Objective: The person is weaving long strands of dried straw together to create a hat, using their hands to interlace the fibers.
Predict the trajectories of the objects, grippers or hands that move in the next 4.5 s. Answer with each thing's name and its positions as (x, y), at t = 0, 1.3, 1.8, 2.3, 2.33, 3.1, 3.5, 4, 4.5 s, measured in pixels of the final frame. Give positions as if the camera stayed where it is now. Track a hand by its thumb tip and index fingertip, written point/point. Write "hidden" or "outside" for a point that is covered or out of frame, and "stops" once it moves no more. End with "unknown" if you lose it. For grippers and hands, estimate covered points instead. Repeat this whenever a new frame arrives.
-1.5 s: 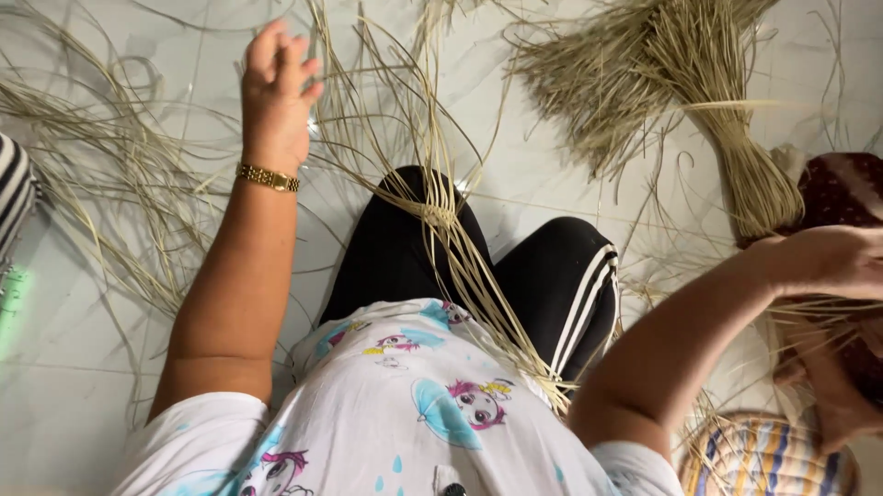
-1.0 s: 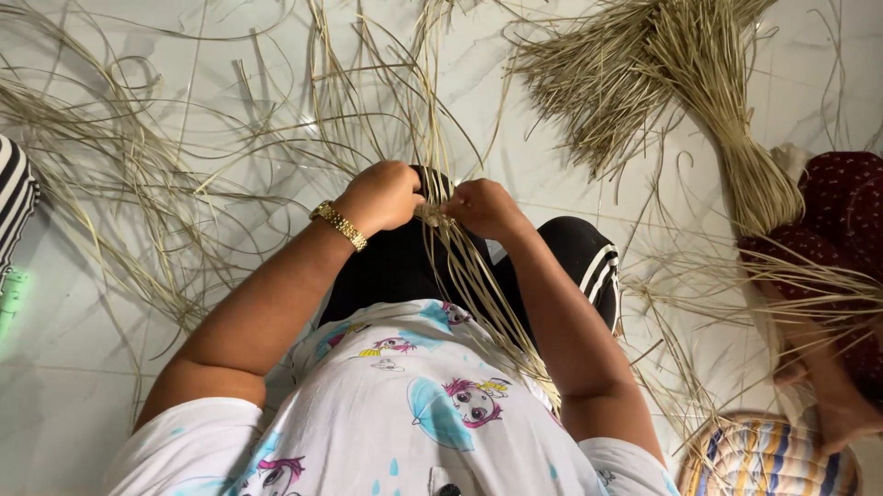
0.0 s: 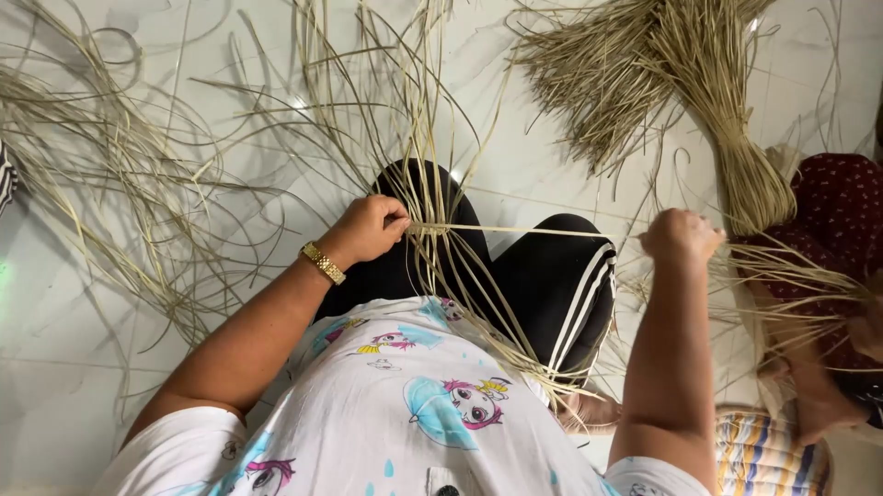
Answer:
partly woven straw hat base: (429, 229) (422, 230) (424, 219) (421, 226) (422, 226) (423, 226) (426, 228) (432, 224) (423, 248)
left hand: (405, 221)/(406, 224) (407, 219)/(406, 223) (418, 209)/(411, 211) (419, 218)/(411, 221) (421, 218)/(412, 221) (420, 221)/(416, 228) (414, 225)/(416, 228) (411, 216)/(412, 219) (411, 244)/(406, 247)
right hand: (635, 234)/(648, 231) (430, 229)/(428, 223) (425, 218)/(429, 209) (418, 228)/(422, 221) (417, 229)/(423, 220) (417, 229)/(421, 227) (419, 222)/(424, 223) (430, 218)/(425, 212) (425, 244)/(419, 234)

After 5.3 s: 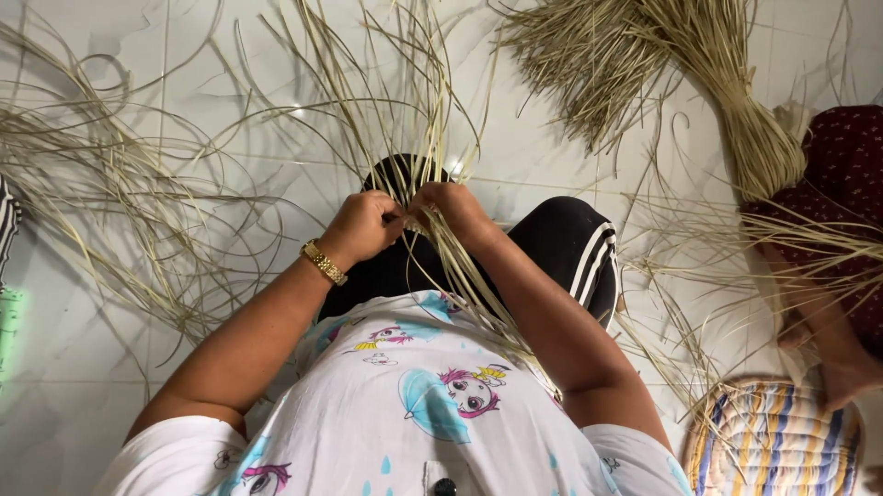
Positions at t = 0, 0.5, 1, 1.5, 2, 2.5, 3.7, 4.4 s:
left hand: (406, 221)/(404, 216) (406, 229)/(409, 227) (422, 221)/(418, 230) (427, 225)/(425, 224) (427, 227)/(423, 231) (421, 215)/(413, 221) (422, 206)/(422, 207) (429, 220)/(428, 209)
right hand: (412, 217)/(407, 209) (419, 241)/(416, 236) (427, 224)/(423, 216) (432, 216)/(425, 210) (425, 212)/(424, 210) (410, 225)/(419, 209) (427, 209)/(423, 204) (442, 207)/(444, 204)

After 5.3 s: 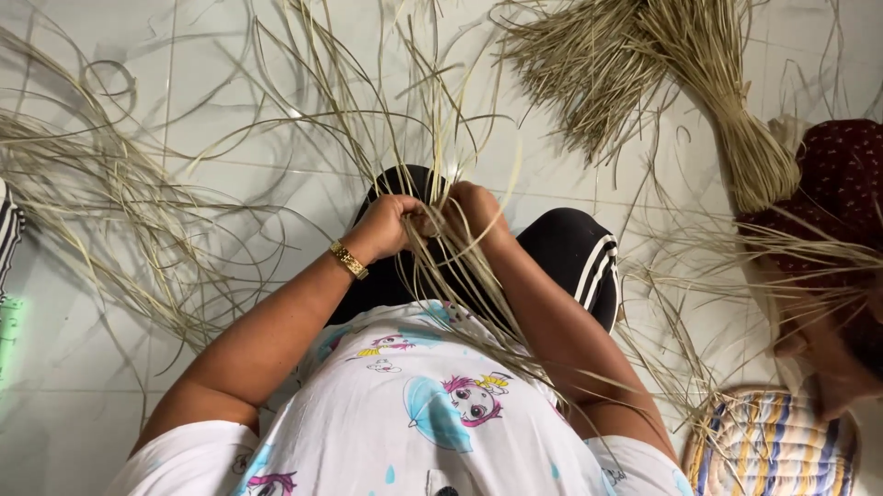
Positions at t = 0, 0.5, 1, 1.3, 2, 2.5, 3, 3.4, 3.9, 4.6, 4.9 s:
partly woven straw hat base: (428, 225) (427, 231) (429, 232) (436, 218) (444, 223) (438, 223) (435, 212) (429, 209) (461, 271) (444, 215) (424, 229)
left hand: (437, 223)/(436, 214) (437, 227)/(435, 213) (424, 239)/(424, 227) (438, 222)/(432, 211) (429, 198)/(429, 201) (432, 198)/(426, 198) (436, 199)/(431, 200) (406, 153)/(398, 155) (370, 113)/(379, 149) (423, 204)/(423, 203) (398, 227)/(398, 226)
right hand: (445, 214)/(447, 212) (434, 245)/(440, 238) (437, 223)/(438, 216) (450, 216)/(461, 215) (458, 226)/(464, 233) (452, 244)/(461, 240) (398, 228)/(430, 200) (537, 356)/(549, 392) (686, 473)/(685, 474) (459, 228)/(453, 228) (417, 273)/(447, 224)

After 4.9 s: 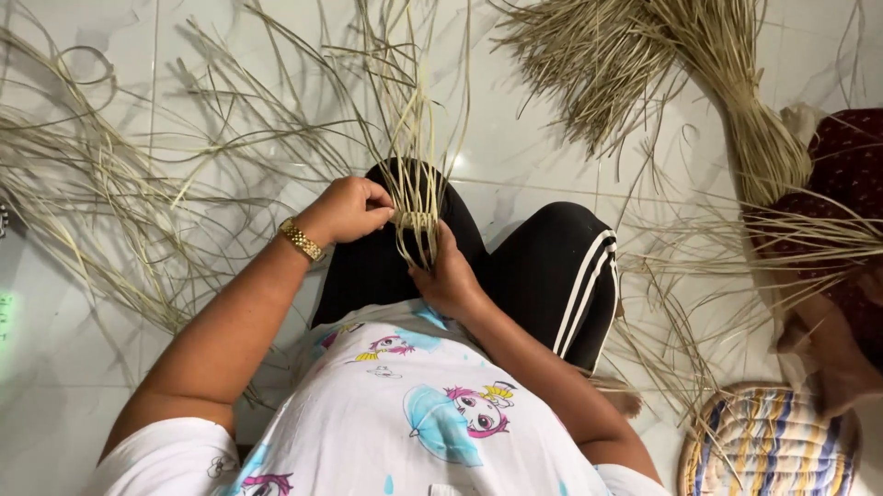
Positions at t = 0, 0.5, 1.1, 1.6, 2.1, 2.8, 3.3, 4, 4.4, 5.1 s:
single dried straw strand: hidden hidden hidden (622, 255) (626, 277) (545, 236) (500, 177) (500, 162) (477, 167) (438, 176)
left hand: (389, 218)/(389, 217) (392, 217)/(393, 210) (369, 167)/(361, 168) (344, 167)/(336, 171) (368, 159)/(361, 162) (532, 242)/(542, 216) (342, 133)/(333, 173) (484, 163)/(491, 170) (273, 91)/(283, 99) (390, 105)/(408, 111)
right hand: (409, 266)/(440, 215) (523, 235)/(544, 211) (626, 302)/(631, 311) (617, 251)/(616, 252) (625, 275)/(631, 287) (551, 245)/(540, 238) (654, 207)/(653, 206) (529, 157)/(527, 173) (876, 211)/outside (454, 199)/(450, 203)

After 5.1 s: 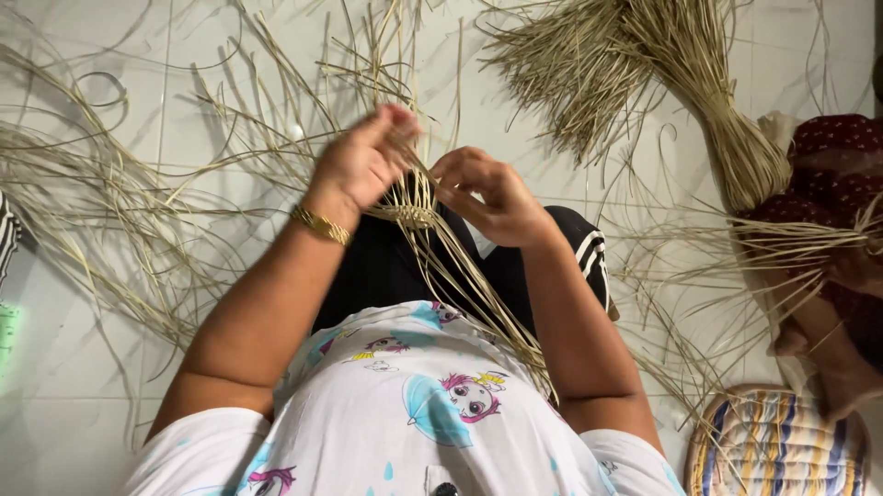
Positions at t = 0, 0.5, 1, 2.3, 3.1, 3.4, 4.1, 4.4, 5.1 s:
partly woven straw hat base: (415, 216) (415, 216) (415, 216) (409, 219) (409, 225) (412, 227) (409, 225) (406, 229) (415, 234)
single dried straw strand: (425, 171) (402, 171) (427, 148) (411, 210) (409, 220) (440, 221) hidden hidden hidden
left hand: (379, 107)/(396, 112) (231, 83)/(229, 75) (203, 67)/(209, 59) (396, 211)/(392, 208) (395, 223)/(393, 222) (391, 228)/(391, 228) (399, 218)/(397, 228) (401, 225)/(395, 230) (399, 225)/(403, 229)
right hand: (441, 191)/(437, 194) (552, 235)/(558, 245) (644, 208)/(639, 196) (422, 211)/(427, 215) (425, 222)/(424, 224) (481, 218)/(481, 216) (399, 221)/(394, 201) (394, 214)/(394, 214) (401, 259)/(391, 244)

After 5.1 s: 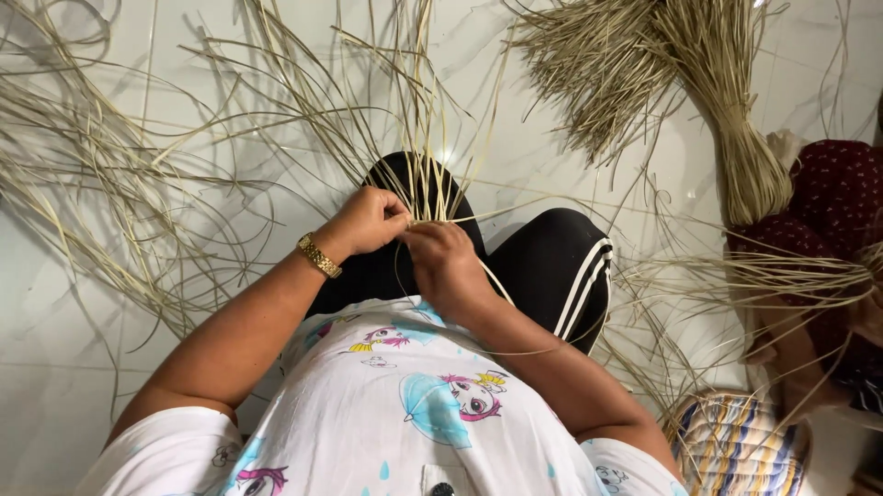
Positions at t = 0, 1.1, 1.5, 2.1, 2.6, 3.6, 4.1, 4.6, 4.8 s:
left hand: (408, 215)/(411, 219) (410, 220)/(413, 226) (409, 221)/(411, 228) (409, 233)/(413, 223) (409, 240)/(411, 240) (405, 201)/(407, 207) (410, 210)/(411, 210) (417, 213)/(419, 214) (419, 215)/(415, 215)
right hand: (410, 254)/(401, 237) (416, 239)/(418, 228) (413, 235)/(415, 230) (414, 243)/(415, 237) (413, 250)/(415, 242) (416, 219)/(417, 217) (414, 207)/(410, 203) (423, 209)/(415, 202) (423, 232)/(420, 228)

